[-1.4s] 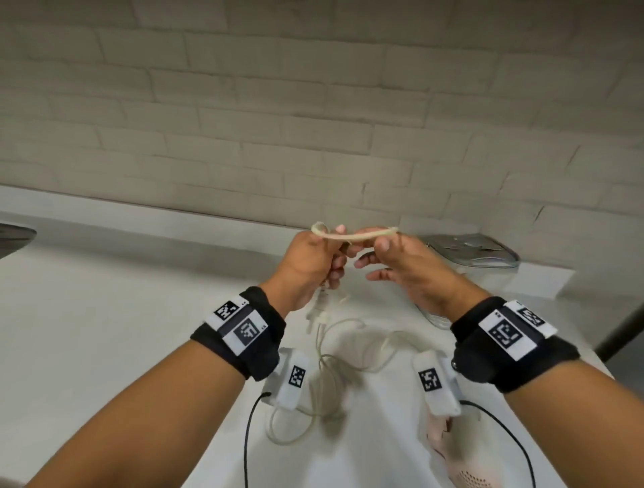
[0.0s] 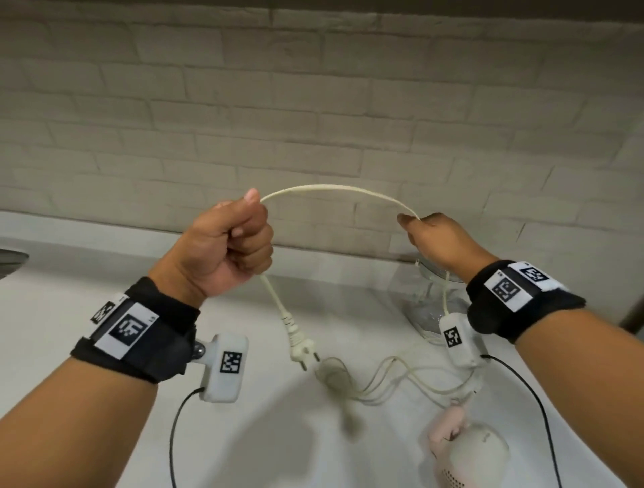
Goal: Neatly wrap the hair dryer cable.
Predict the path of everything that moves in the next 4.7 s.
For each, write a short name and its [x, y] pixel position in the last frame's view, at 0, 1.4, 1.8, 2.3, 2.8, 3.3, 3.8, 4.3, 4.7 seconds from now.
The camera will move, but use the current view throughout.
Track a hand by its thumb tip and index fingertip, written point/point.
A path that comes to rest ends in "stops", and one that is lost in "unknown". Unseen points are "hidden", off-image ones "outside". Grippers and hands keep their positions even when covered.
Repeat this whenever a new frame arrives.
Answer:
cream power cable with plug: [337, 188] [371, 255] [382, 257] [317, 274] [305, 276] [344, 279] [339, 268] [323, 261] [296, 268]
left hand: [260, 192]/[233, 231] [323, 260]/[336, 252] [354, 312]/[365, 326] [327, 273]/[353, 232] [298, 231]/[305, 213] [336, 279]/[350, 261] [322, 304]/[324, 329] [327, 291]/[309, 314] [303, 231]/[322, 244]
right hand: [398, 215]/[419, 243] [392, 252]/[429, 281] [411, 197]/[442, 219] [357, 254]/[377, 284] [345, 324]/[372, 352] [355, 281]/[375, 293] [378, 224]/[396, 225] [370, 215]/[384, 217] [328, 304]/[335, 325]

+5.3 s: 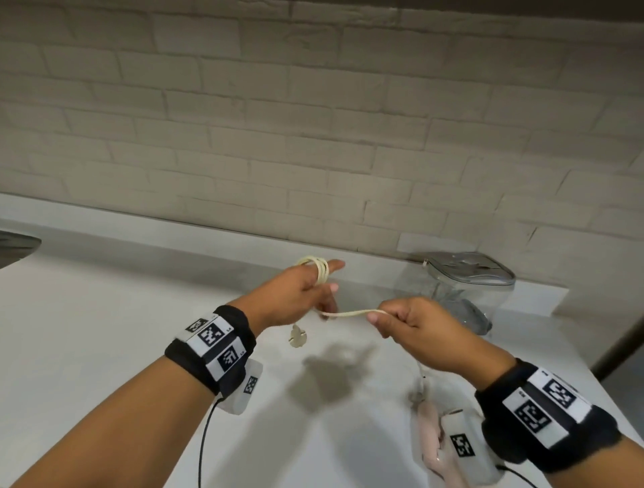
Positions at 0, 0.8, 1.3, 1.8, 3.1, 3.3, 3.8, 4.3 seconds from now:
cream power cable with plug: [320, 274] [319, 223] [329, 197] [320, 165] [290, 208] [278, 220] [327, 254] [342, 287]
left hand: [338, 288]/[339, 297] [283, 204]/[283, 228] [298, 188]/[298, 215] [290, 152]/[296, 182] [302, 183]/[306, 166] [288, 198]/[295, 192] [338, 260]/[347, 258] [362, 300]/[346, 323]
right hand: [367, 315]/[388, 338] [387, 360]/[382, 363] [361, 314]/[372, 287] [343, 252]/[350, 256] [338, 332]/[381, 345] [361, 338]/[409, 353] [418, 256]/[454, 282] [411, 200]/[438, 217]

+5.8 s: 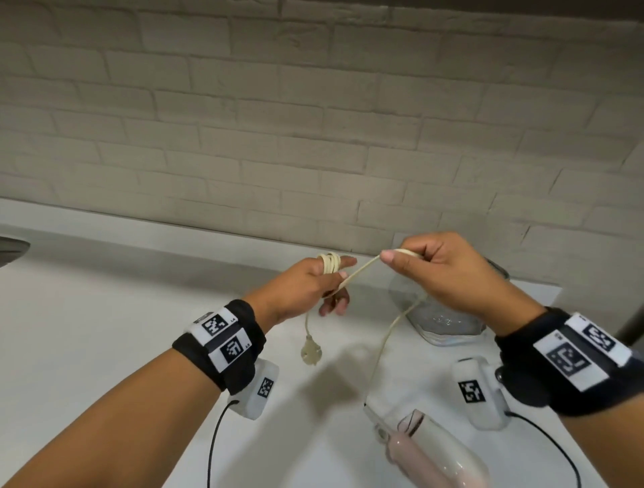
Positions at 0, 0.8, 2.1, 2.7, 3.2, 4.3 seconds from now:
pink and white hair dryer: [435, 455] [440, 433] [381, 375] [424, 378] [411, 377] [411, 418]
cream power cable with plug: [332, 267] [333, 255] [352, 281] [353, 270] [340, 250] [393, 318]
left hand: [348, 269]/[354, 268] [357, 265]/[375, 265] [381, 292]/[360, 306] [373, 279]/[394, 288] [356, 230]/[370, 212] [404, 344]/[394, 349]
right hand: [384, 255]/[425, 275] [386, 215]/[405, 251] [420, 280]/[426, 279] [391, 262]/[409, 258] [363, 305]/[387, 315] [394, 341]/[381, 314]

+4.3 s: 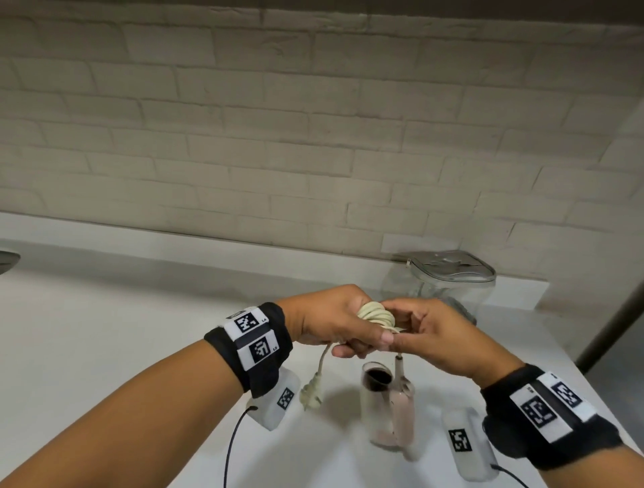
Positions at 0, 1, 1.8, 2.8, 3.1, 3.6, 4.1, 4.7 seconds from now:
pink and white hair dryer: [386, 411] [372, 421] [365, 413] [364, 381] [369, 379] [378, 397] [375, 393] [366, 426]
cream power cable with plug: [375, 316] [362, 310] [350, 289] [368, 296] [364, 301] [371, 297] [384, 304] [370, 308]
left hand: [387, 342]/[377, 346] [374, 292]/[373, 300] [351, 266]/[353, 277] [356, 261]/[349, 290] [362, 273]/[369, 289] [369, 290]/[370, 270] [369, 294]/[375, 287] [362, 291]/[356, 285]
right hand: [377, 338]/[365, 313] [393, 298]/[366, 303] [360, 321]/[361, 326] [375, 279]/[383, 269] [374, 297]/[363, 282] [378, 305]/[389, 275] [376, 307]/[370, 303] [385, 302]/[371, 306]

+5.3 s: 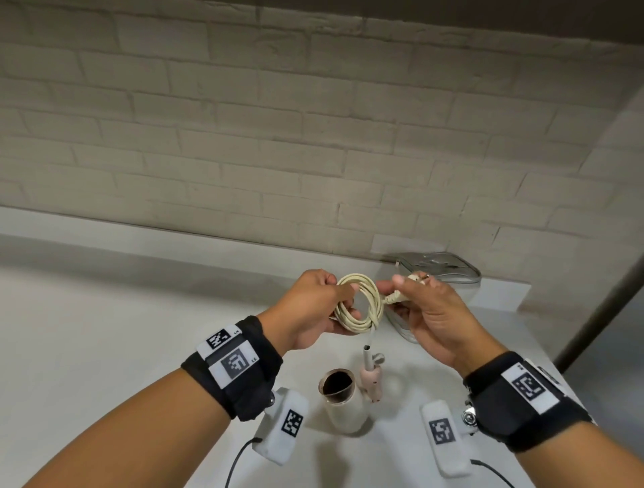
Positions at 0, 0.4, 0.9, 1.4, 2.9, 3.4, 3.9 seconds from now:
pink and white hair dryer: [350, 398] [366, 408] [343, 402] [352, 403] [343, 403] [341, 394] [336, 382]
cream power cable with plug: [358, 303] [359, 300] [355, 304] [356, 301] [341, 301] [342, 288] [342, 289]
left hand: [355, 288]/[341, 285] [355, 290]/[354, 292] [354, 298]/[345, 288] [356, 293]/[342, 287] [330, 305]/[315, 287] [327, 281]/[335, 273] [336, 279]/[349, 282]
right hand: [390, 275]/[389, 284] [377, 284]/[377, 270] [366, 308]/[351, 282] [363, 302]/[345, 273] [360, 305]/[346, 304] [359, 288]/[351, 297] [346, 289]/[348, 277]

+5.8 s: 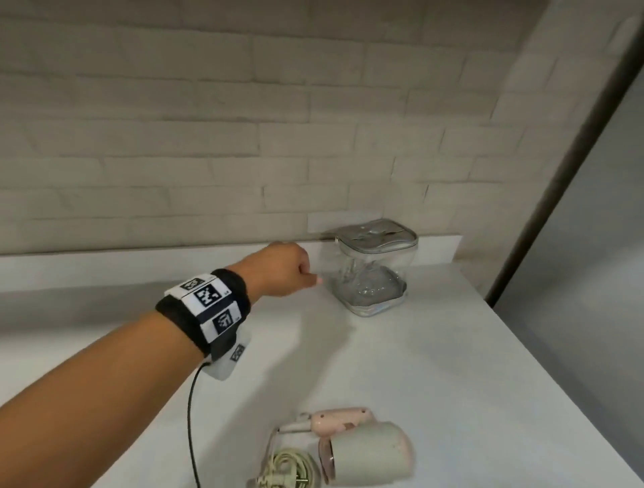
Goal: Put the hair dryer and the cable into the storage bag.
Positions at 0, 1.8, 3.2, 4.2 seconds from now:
pink and white hair dryer: [364, 448] [364, 448] [478, 315] [323, 322]
cream power cable with plug: [288, 470] [288, 470] [373, 339] [293, 356]
clear storage bag with iridescent lid: [371, 268] hidden [322, 333] [316, 350]

